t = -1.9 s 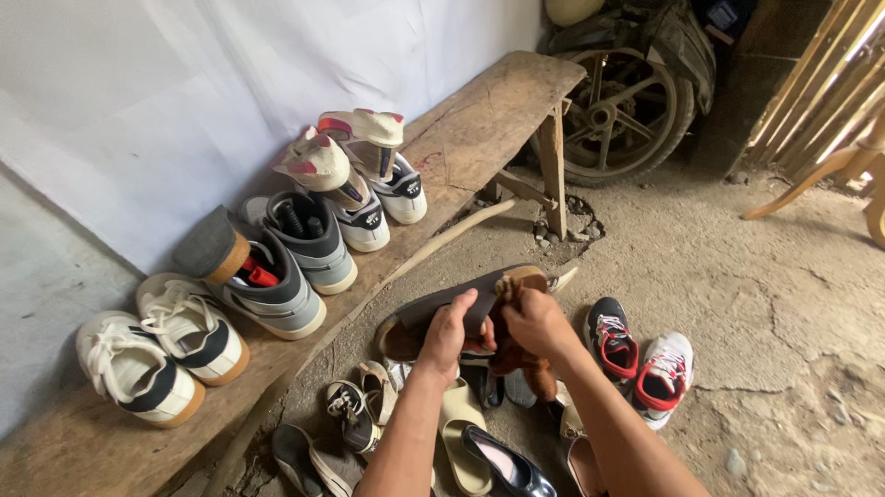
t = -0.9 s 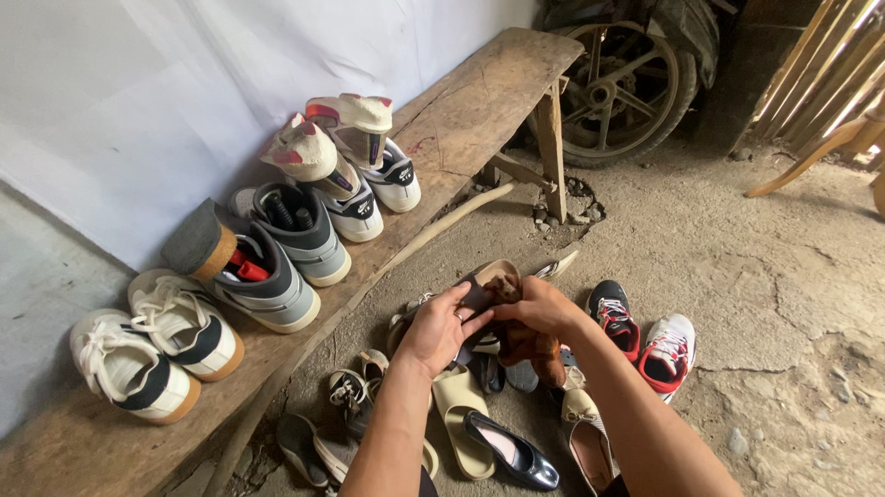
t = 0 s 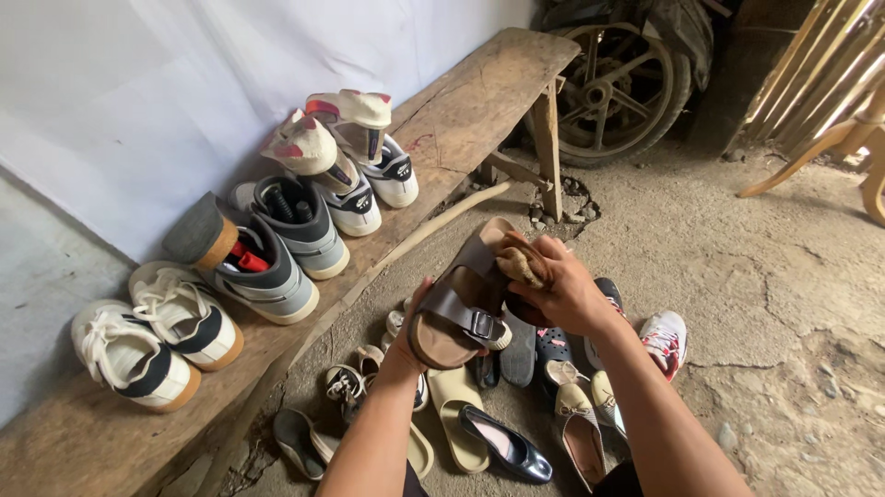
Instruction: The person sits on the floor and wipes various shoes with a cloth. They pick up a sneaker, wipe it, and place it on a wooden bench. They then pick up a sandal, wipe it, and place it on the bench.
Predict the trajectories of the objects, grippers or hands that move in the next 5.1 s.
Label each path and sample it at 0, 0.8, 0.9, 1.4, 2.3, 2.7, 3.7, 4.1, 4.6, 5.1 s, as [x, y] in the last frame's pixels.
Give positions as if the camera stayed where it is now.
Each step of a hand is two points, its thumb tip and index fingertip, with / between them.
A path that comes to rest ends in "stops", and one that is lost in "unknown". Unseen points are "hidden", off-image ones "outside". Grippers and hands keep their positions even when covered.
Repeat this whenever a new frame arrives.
dark brown two-strap sandal: [463, 294] [453, 274] [452, 280] [444, 274] [446, 266] [460, 257] [479, 265] [461, 261] [454, 272] [463, 270]
brown wiping cloth: [521, 268] [485, 275] [479, 276] [518, 262] [547, 315] [535, 291] [523, 300] [548, 290] [504, 316] [498, 289]
left hand: [424, 282]/[480, 294] [426, 283]/[459, 282] [428, 285]/[462, 286] [415, 279]/[450, 271] [457, 298]/[455, 259] [479, 282]/[453, 258] [433, 273]/[494, 273] [451, 270]/[462, 269] [488, 296]/[446, 288] [480, 320]/[454, 303]
right hand: [512, 293]/[502, 266] [464, 312]/[453, 287] [468, 311]/[455, 288] [535, 260]/[527, 236] [529, 306]/[520, 295] [524, 282]/[526, 272] [521, 294]/[528, 271] [547, 266]/[548, 246] [498, 300]/[504, 292] [484, 292]/[493, 275]

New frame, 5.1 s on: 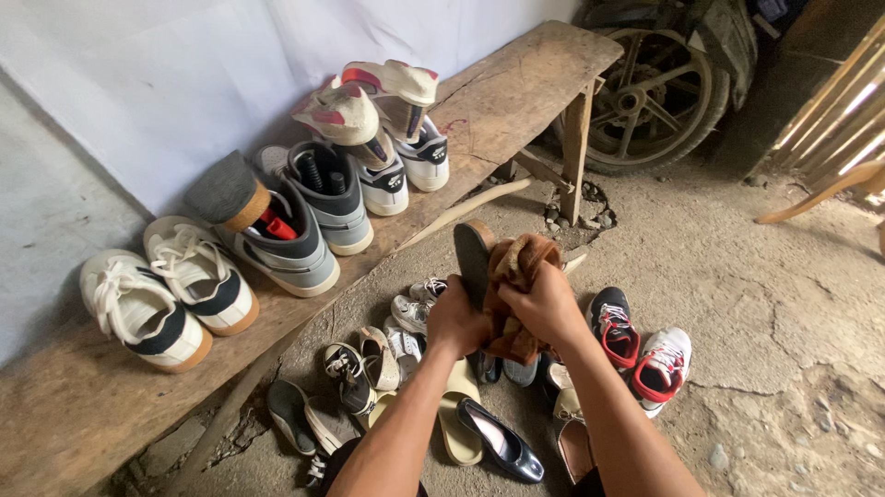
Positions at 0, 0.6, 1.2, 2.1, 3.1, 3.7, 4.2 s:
dark brown two-strap sandal: [477, 265] [538, 313] [486, 276] [275, 138] [287, 158] stops
brown wiping cloth: [517, 287] [596, 272] [554, 332] [294, 228] [393, 292] [508, 300] [527, 325]
left hand: [494, 316]/[469, 297] [531, 374]/[516, 297] [460, 309]/[447, 243] [262, 251]/[200, 237] [262, 217]/[204, 220] [463, 293]/[470, 259] [506, 308]/[500, 301]
right hand: [504, 288]/[513, 272] [606, 229]/[607, 227] [515, 290]/[527, 279] [299, 138]/[310, 151] [355, 234]/[364, 231] [512, 261]/[510, 253] [538, 301]/[543, 293]

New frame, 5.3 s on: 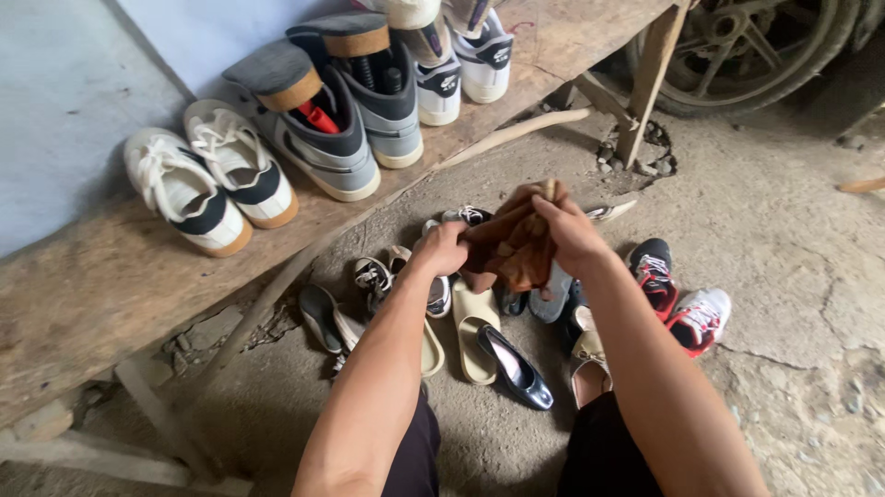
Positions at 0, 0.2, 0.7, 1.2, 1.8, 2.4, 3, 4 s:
brown wiping cloth: [514, 242] [542, 239] [592, 249] [601, 258] [607, 255] [634, 284] [602, 271] [729, 332]
left hand: [466, 243]/[468, 226] [474, 243]/[469, 234] [508, 240]/[503, 233] [524, 248]/[525, 233] [535, 241]/[525, 218] [539, 270]/[539, 268] [536, 272]/[530, 269] [550, 260]/[546, 251]
right hand: [538, 198]/[528, 192] [577, 200]/[572, 188] [634, 215]/[626, 205] [643, 237]/[651, 224] [659, 233]/[655, 235] [638, 240]/[646, 236] [611, 236]/[620, 228] [762, 313]/[765, 302]

